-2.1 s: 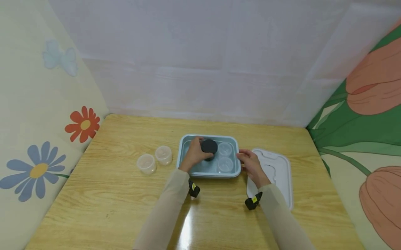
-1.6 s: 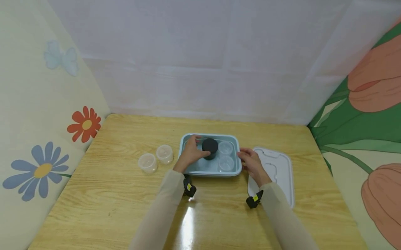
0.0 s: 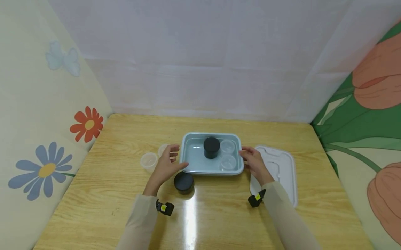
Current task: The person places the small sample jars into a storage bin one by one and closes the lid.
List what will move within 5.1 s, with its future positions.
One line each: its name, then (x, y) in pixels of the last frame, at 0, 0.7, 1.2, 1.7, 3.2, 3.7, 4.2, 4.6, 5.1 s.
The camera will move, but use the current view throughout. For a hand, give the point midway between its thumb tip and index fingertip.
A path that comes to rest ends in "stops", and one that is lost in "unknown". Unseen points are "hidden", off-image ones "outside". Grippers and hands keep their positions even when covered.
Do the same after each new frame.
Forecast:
small black jar: (184, 183) (184, 183) (184, 183) (183, 184) (176, 183) (174, 178) (171, 171) (169, 164) (179, 155)
left hand: (177, 155) (173, 167) (173, 176) (177, 181) (170, 181) (167, 176) (165, 169) (163, 162) (173, 152)

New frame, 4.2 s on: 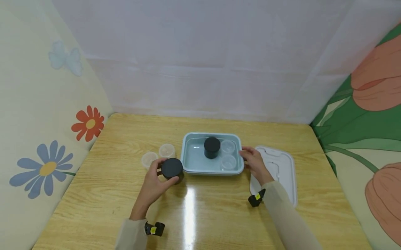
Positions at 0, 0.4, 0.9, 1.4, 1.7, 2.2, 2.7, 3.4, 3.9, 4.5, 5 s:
small black jar: (172, 170) (171, 163) (181, 154) (195, 150) (201, 152) (207, 156) (211, 158) stops
left hand: (165, 168) (164, 162) (174, 152) (189, 147) (195, 149) (202, 154) (205, 157) stops

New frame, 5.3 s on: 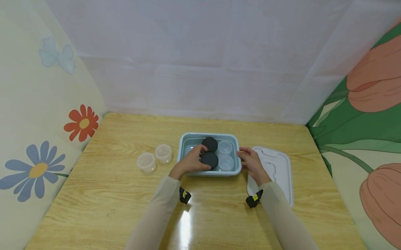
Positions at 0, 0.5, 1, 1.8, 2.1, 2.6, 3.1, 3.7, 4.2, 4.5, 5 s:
left hand: (202, 160) (195, 155) (190, 154) (171, 156) (163, 157) (151, 157) (141, 158) (134, 161) (137, 161) (139, 161) (141, 162)

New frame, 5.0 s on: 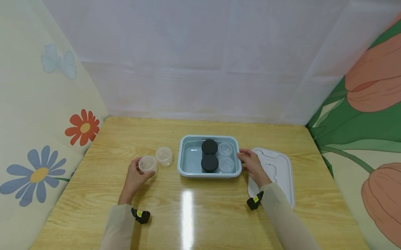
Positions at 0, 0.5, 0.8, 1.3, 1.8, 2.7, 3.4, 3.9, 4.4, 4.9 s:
small clear plastic jar: (148, 165) (147, 165) (146, 165) (144, 159) (148, 154) (166, 143) (181, 139) (186, 140) stops
left hand: (141, 165) (140, 165) (139, 164) (138, 159) (143, 155) (161, 143) (176, 140) (181, 141) stops

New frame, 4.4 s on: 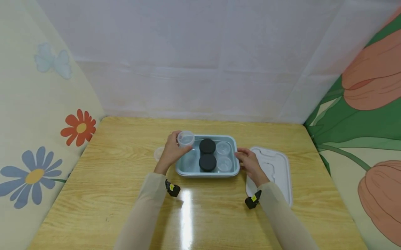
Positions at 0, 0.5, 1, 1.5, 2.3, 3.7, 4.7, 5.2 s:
small clear plastic jar: (185, 140) (186, 140) (187, 141) (188, 143) (192, 149) stops
left hand: (180, 140) (181, 141) (181, 141) (181, 143) (182, 144) (160, 146) (158, 152) (157, 153)

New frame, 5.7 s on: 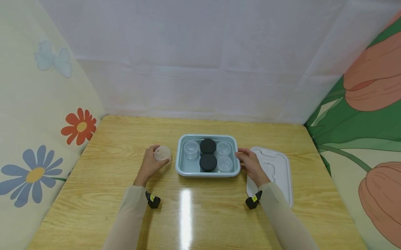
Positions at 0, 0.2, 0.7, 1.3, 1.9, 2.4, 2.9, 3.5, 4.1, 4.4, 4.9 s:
small clear plastic jar: (162, 155) (162, 154) (162, 151) (163, 146) (170, 142) (179, 143) (185, 147) (187, 152) (184, 154) stops
left hand: (157, 153) (157, 152) (157, 149) (159, 144) (166, 140) (175, 141) (181, 145) (184, 150) (180, 152) (181, 153) (181, 155)

